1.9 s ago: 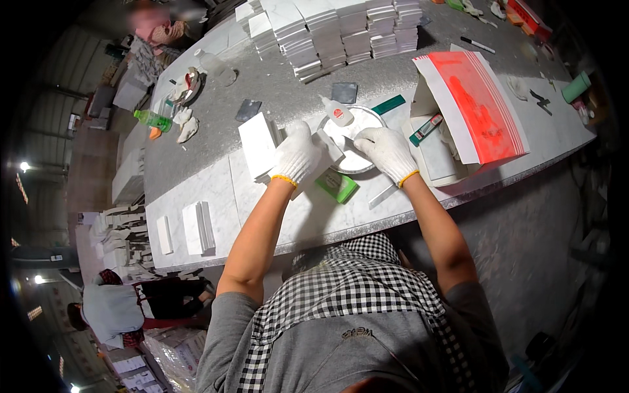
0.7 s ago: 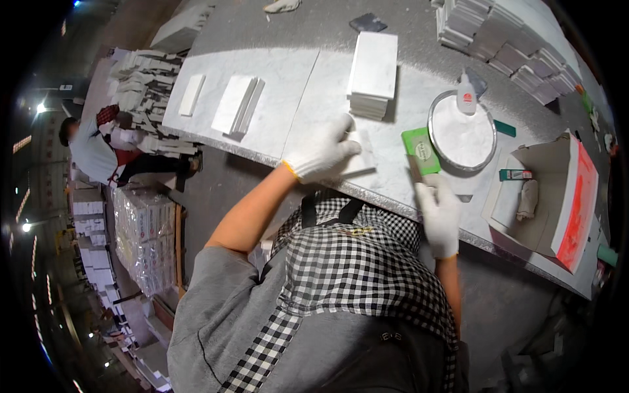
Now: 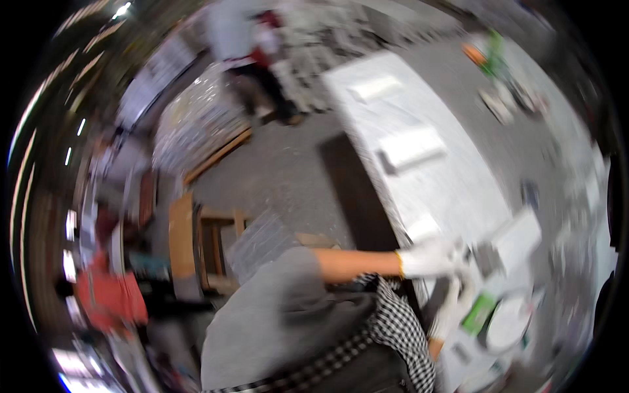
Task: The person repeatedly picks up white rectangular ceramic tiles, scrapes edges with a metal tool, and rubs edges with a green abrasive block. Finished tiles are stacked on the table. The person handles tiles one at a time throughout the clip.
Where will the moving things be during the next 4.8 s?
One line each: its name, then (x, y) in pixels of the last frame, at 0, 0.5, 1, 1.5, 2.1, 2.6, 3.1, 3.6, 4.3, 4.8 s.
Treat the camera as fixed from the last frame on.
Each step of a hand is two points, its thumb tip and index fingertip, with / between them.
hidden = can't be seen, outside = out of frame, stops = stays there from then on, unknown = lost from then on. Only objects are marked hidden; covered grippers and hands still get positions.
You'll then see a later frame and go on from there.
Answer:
white rectangular tile: (429, 244) (421, 236) (413, 228) (421, 236) (429, 244) (429, 244) (429, 244) (429, 244) (437, 250) (421, 254)
metal scraper blade: (466, 257) (443, 223) (429, 240) (462, 245) (464, 258) (458, 270) (468, 264) (454, 283) (471, 274) (456, 282)
left hand: (458, 265)/(454, 246) (453, 243)/(441, 255) (444, 228)/(424, 234) (457, 261)/(445, 262) (470, 263)/(461, 271) (468, 253)/(464, 267) (468, 293)/(461, 292) (471, 263)/(472, 272) (429, 275)/(452, 243) (426, 284)/(455, 254)
right hand: (454, 276)/(458, 270) (434, 245)/(434, 233) (425, 251)/(425, 254) (451, 266)/(446, 265) (453, 278)/(450, 270) (451, 283)/(446, 279) (462, 278)/(459, 272) (449, 293)/(448, 288) (468, 287)/(467, 287) (456, 296)/(456, 293)

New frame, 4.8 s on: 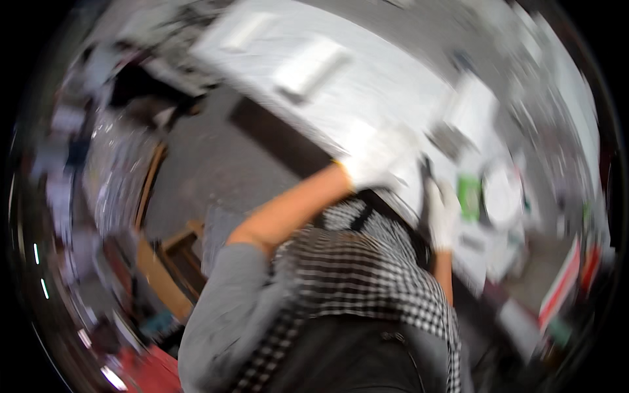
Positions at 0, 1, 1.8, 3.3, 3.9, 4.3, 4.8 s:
white rectangular tile: (375, 157) (391, 152) (392, 152) (389, 151) (388, 150) (377, 148) (379, 143)
metal scraper blade: (427, 169) (418, 155) (416, 155) (410, 162) (412, 156) (422, 163) (400, 166)
left hand: (397, 185)/(411, 142) (395, 180)/(416, 136) (393, 179)/(417, 145) (393, 180)/(412, 144) (395, 179)/(414, 138) (402, 181)/(411, 145) (418, 137)/(409, 106)
right hand: (434, 183)/(432, 180) (425, 166)/(424, 157) (422, 171)/(421, 161) (418, 177)/(416, 168) (420, 169)/(421, 160) (430, 181)/(430, 169) (404, 170)/(403, 159)

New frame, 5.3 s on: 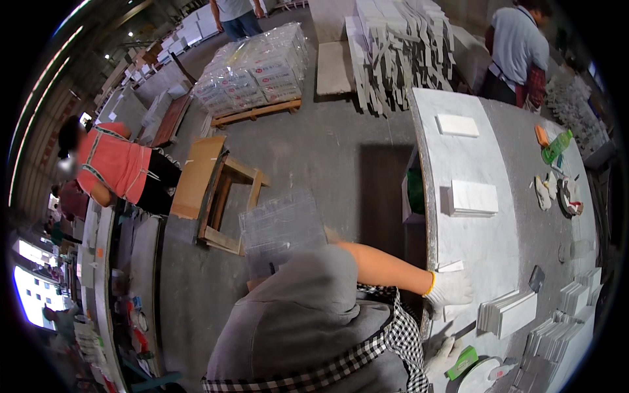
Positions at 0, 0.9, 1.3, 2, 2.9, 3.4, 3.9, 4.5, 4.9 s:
white rectangular tile: (453, 291) (449, 308) (453, 312) (445, 312) (448, 314) (452, 302) (447, 312) (452, 311) (454, 298)
metal scraper blade: hidden hidden (478, 309) (467, 313) (473, 312) (441, 321) (473, 312) (475, 309) (462, 323)
left hand: (435, 313)/(462, 298) (456, 328)/(475, 305) (434, 331)/(469, 299) (426, 326)/(464, 298) (428, 329)/(464, 299) (433, 323)/(465, 294) (428, 326)/(465, 298) (433, 327)/(469, 301) (439, 315)/(465, 287)
right hand: (452, 338)/(451, 337) (475, 334)/(469, 326) (474, 322)/(466, 317) (463, 327)/(451, 323) (468, 327)/(455, 325) (439, 331)/(432, 333) (468, 325)/(456, 322) (470, 324)/(458, 319) (452, 334)/(447, 327)

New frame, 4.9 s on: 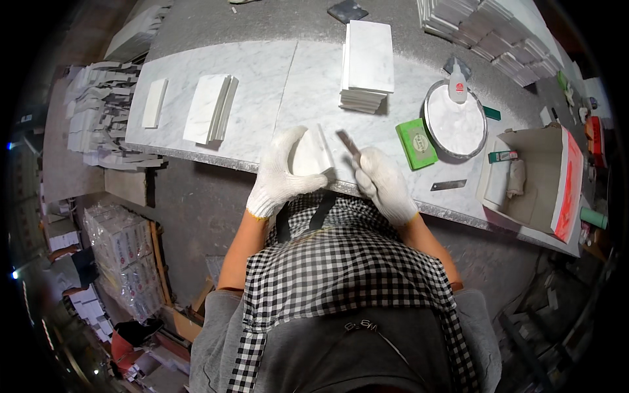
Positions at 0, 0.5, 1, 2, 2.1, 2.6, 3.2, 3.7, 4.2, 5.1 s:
white rectangular tile: (310, 155) (285, 163) (318, 145) (297, 136) (285, 137) (279, 151) (282, 149) (282, 132) (320, 41) (342, 61)
metal scraper blade: (349, 145) (324, 171) (462, 126) hidden hidden hidden hidden hidden hidden (461, 133)
green abrasive block: (417, 144) (417, 144) (417, 144) (405, 132) (413, 111) hidden hidden hidden hidden (403, 76)
left hand: (323, 181)/(303, 134) (291, 155)/(296, 131) (331, 167)/(303, 125) (311, 155)/(286, 125) (301, 156)/(275, 129) (294, 170)/(274, 144) (299, 172)/(279, 148) (295, 154)/(274, 133) (344, 69)/(316, 40) (368, 87)/(348, 50)
right hand: (357, 164)/(348, 167) (341, 181)/(332, 170) (471, 142)/(476, 135) (408, 121)/(402, 110) (408, 100)/(406, 85) (397, 68)/(403, 41) (406, 35)/(399, 39) (391, 32)/(381, 37) (390, 38)/(381, 41) (398, 72)/(397, 60)

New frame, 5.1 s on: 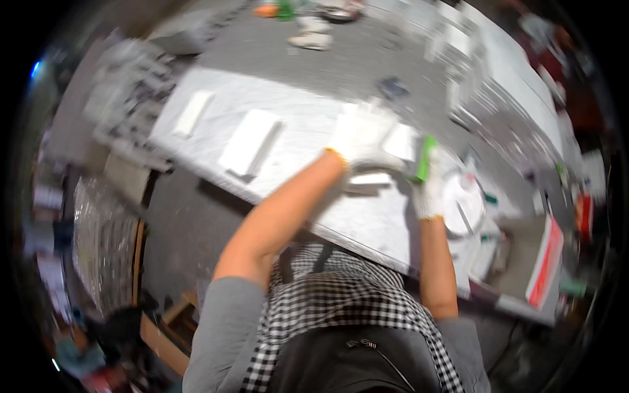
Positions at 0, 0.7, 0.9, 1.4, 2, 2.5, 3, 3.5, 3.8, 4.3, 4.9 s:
white rectangular tile: (381, 136) (379, 137) (378, 134) (378, 137) (380, 136) (383, 137) (380, 136) (370, 136) (395, 134) (401, 134) (379, 135)
green abrasive block: (426, 159) (415, 153) (414, 135) (414, 159) (415, 122) (414, 118) (414, 141) (410, 165) (430, 135) (434, 156) (406, 145)
left hand: (397, 165)/(388, 126) (389, 164)/(388, 125) (388, 164)/(388, 125) (387, 162)/(387, 125) (391, 164)/(391, 125) (393, 165)/(393, 125) (390, 163)/(392, 123) (384, 167)/(383, 122) (399, 166)/(393, 136) (404, 163)/(399, 132) (385, 164)/(386, 124)
right hand: (422, 154)/(422, 141) (417, 137)/(417, 130) (415, 128)/(418, 121) (413, 140)/(422, 130) (415, 121)/(427, 111) (409, 121)/(427, 107) (410, 137)/(427, 122) (407, 154)/(417, 141) (431, 123)/(427, 116) (434, 144)/(436, 134) (412, 137)/(406, 129)

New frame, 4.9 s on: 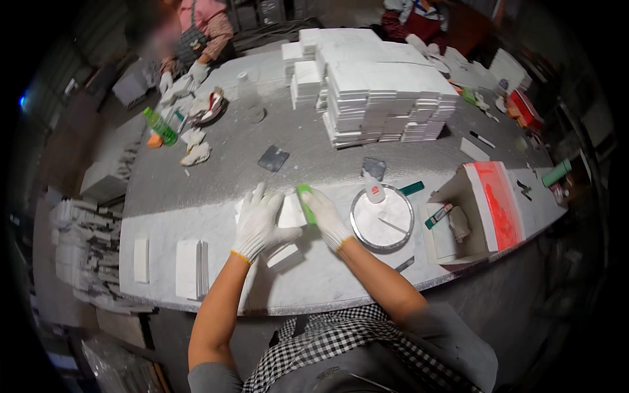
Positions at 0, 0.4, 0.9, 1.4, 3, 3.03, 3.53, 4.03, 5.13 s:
green abrasive block: (307, 203) (312, 209) (306, 194) (299, 191) (298, 192) (299, 196) (308, 218) (310, 213) (311, 176)
right hand: (305, 194)/(301, 189) (310, 197)/(308, 195) (304, 189)/(305, 182) (299, 191)/(303, 180) (298, 193)/(304, 177) (298, 194)/(304, 176) (305, 215)/(312, 197) (306, 210)/(311, 193) (303, 179)/(315, 161)

